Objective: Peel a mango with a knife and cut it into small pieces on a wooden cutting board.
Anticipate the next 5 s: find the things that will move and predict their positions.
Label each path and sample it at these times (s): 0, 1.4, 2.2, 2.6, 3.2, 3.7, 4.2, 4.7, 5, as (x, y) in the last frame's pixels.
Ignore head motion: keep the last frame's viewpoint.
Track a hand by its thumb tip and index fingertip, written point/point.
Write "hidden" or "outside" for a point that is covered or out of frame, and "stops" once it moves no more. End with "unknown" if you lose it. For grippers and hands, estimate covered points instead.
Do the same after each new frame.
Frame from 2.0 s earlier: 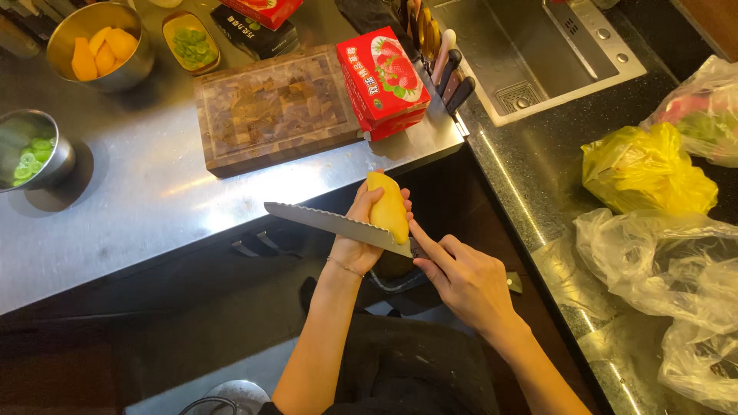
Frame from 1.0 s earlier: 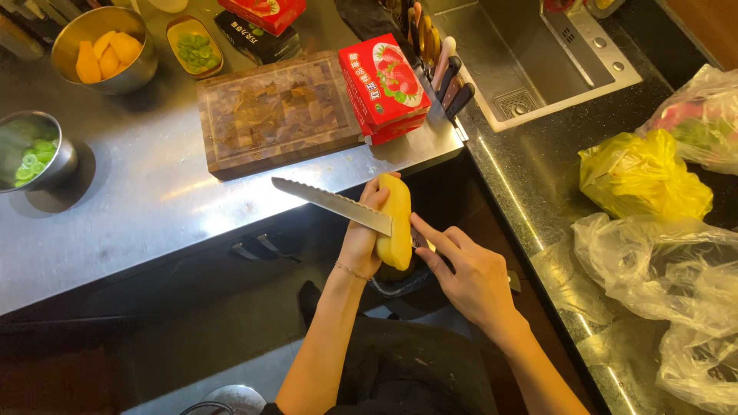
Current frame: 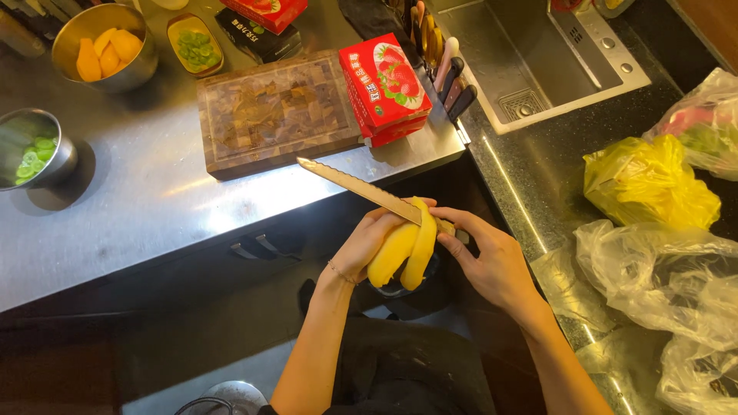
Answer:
serrated knife with black handle: (381, 197) (453, 213) (320, 147) (320, 151) (365, 167) (402, 197) (444, 190) (393, 163) (368, 141)
whole yellow mango: (395, 248) (283, 117) (295, 124) (291, 115) (277, 102) (277, 102) (277, 102) (308, 166) (245, 139)
left hand: (407, 211)/(430, 206) (293, 130)/(291, 108) (299, 142)/(302, 124) (298, 135)/(303, 116) (328, 155)/(325, 123) (337, 187)/(343, 180) (336, 144)/(326, 121) (312, 187)/(311, 156) (214, 96)/(211, 78)
right hand: (438, 237)/(435, 208) (433, 250)/(465, 231) (318, 184)/(339, 164) (320, 180)/(343, 162) (358, 200)/(381, 189) (391, 229)/(420, 214) (427, 230)/(453, 215) (379, 207)/(399, 193) (331, 189)/(356, 172)

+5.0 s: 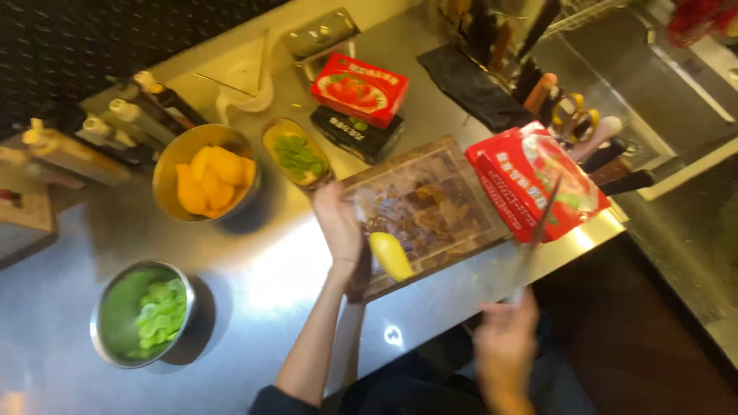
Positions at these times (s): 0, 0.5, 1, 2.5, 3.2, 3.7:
serrated knife with black handle: (534, 244) (458, 219) (482, 253) outside outside outside
whole yellow mango: (391, 256) (396, 280) hidden outside outside outside
left hand: (342, 204)/(340, 187) (385, 279)/(398, 258) (392, 198)/(400, 191) outside outside outside
right hand: (498, 304)/(523, 281) (452, 270)/(471, 250) (486, 296)/(503, 280) outside outside outside

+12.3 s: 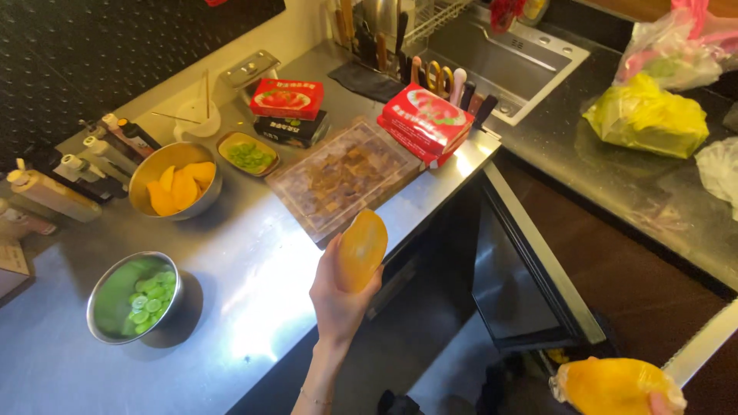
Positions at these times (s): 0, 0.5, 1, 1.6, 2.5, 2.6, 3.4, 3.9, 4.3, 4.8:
serrated knife with black handle: hidden hidden (656, 213) (613, 154) (527, 133) (489, 128) (359, 152) (374, 156) stops
large mango half: hidden hidden (600, 278) (567, 197) (499, 199) (461, 194) (325, 200) (339, 198) (345, 153) (337, 163)
small wrapped mango piece: (361, 250) (397, 204) (328, 120) (349, 110) stops
clear plastic wrap: hidden hidden (597, 280) (563, 199) (497, 202) (458, 199) (321, 202) (339, 198) (346, 157) (340, 169)
left hand: (377, 267)/(339, 236) (412, 207)/(393, 198) (344, 121)/(316, 132) (440, 144)/(445, 147) (457, 231)/(467, 231) (415, 237)/(423, 234) (291, 212)/(298, 211) (360, 216)/(362, 214) (345, 183)/(338, 165) (330, 191)/(324, 177)

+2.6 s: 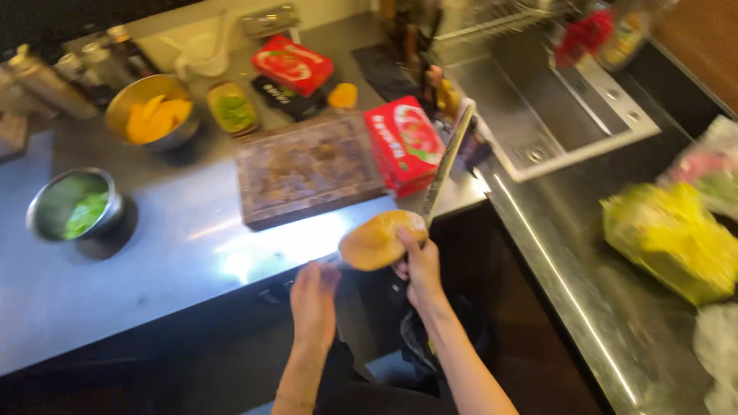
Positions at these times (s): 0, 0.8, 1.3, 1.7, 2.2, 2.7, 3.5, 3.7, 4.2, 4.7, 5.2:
serrated knife with black handle: (441, 179) (329, 142) (335, 147) stops
large mango half: (381, 240) (267, 183) (273, 188) (271, 149) (261, 158) (262, 184) (269, 165) (273, 153) (278, 168) (285, 185) (301, 173)
clear plastic wrap: (376, 243) (252, 177) (267, 184) (258, 148) (247, 157) (238, 174) (251, 148) (257, 141) (260, 157) (247, 164) (241, 147)
left hand: (312, 266)/(324, 264) (228, 183)/(237, 185) (275, 218)/(279, 217) (247, 185)/(244, 164) (237, 186)/(236, 169) (244, 138)/(249, 116) (237, 130)/(247, 136) (246, 132)/(257, 139) (244, 155)/(253, 160) (234, 136)/(238, 139) (201, 112)/(200, 119)
right hand: (400, 232)/(396, 242) (329, 173)/(343, 178) (302, 178)/(280, 191) (300, 151)/(285, 148) (274, 157)/(268, 153) (262, 160)/(256, 166) (293, 158)/(285, 161) (272, 156)/(274, 157) (302, 156)/(291, 150) (309, 157)/(286, 164) (314, 158)/(297, 156)

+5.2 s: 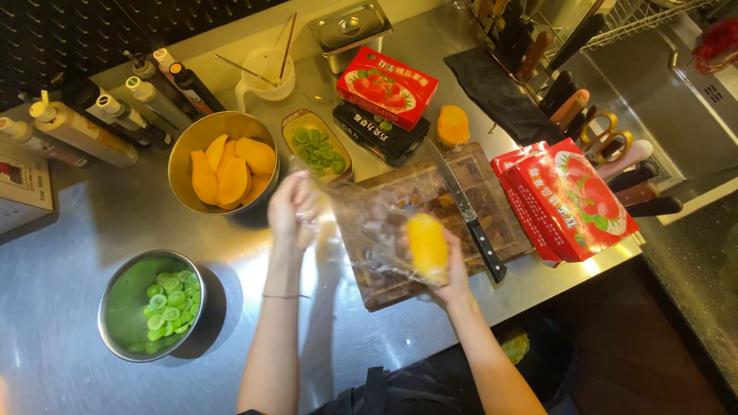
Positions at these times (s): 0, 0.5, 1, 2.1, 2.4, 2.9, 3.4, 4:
serrated knife with black handle: (465, 207) (465, 207) (465, 207) (465, 207) (465, 207) (465, 207) (492, 194) (466, 201)
large mango half: (427, 246) (401, 236) (344, 259) (287, 209) (450, 328) (467, 348) (407, 260) (427, 224)
clear plastic wrap: (369, 231) (404, 252) (365, 224) (581, 401) (528, 396) (625, 375) hidden hidden
left hand: (302, 179)/(303, 188) (393, 245)/(387, 232) (326, 251)/(354, 240) (254, 210)/(298, 196) (424, 309)/(460, 302) (451, 376)/(453, 337) (383, 243)/(406, 237) (419, 214)/(412, 200)
right hand: (444, 229)/(416, 223) (416, 232)/(407, 226) (402, 220)/(393, 202) outside outside (549, 296)/(546, 289) (483, 241)/(490, 232) (443, 229)/(444, 224)

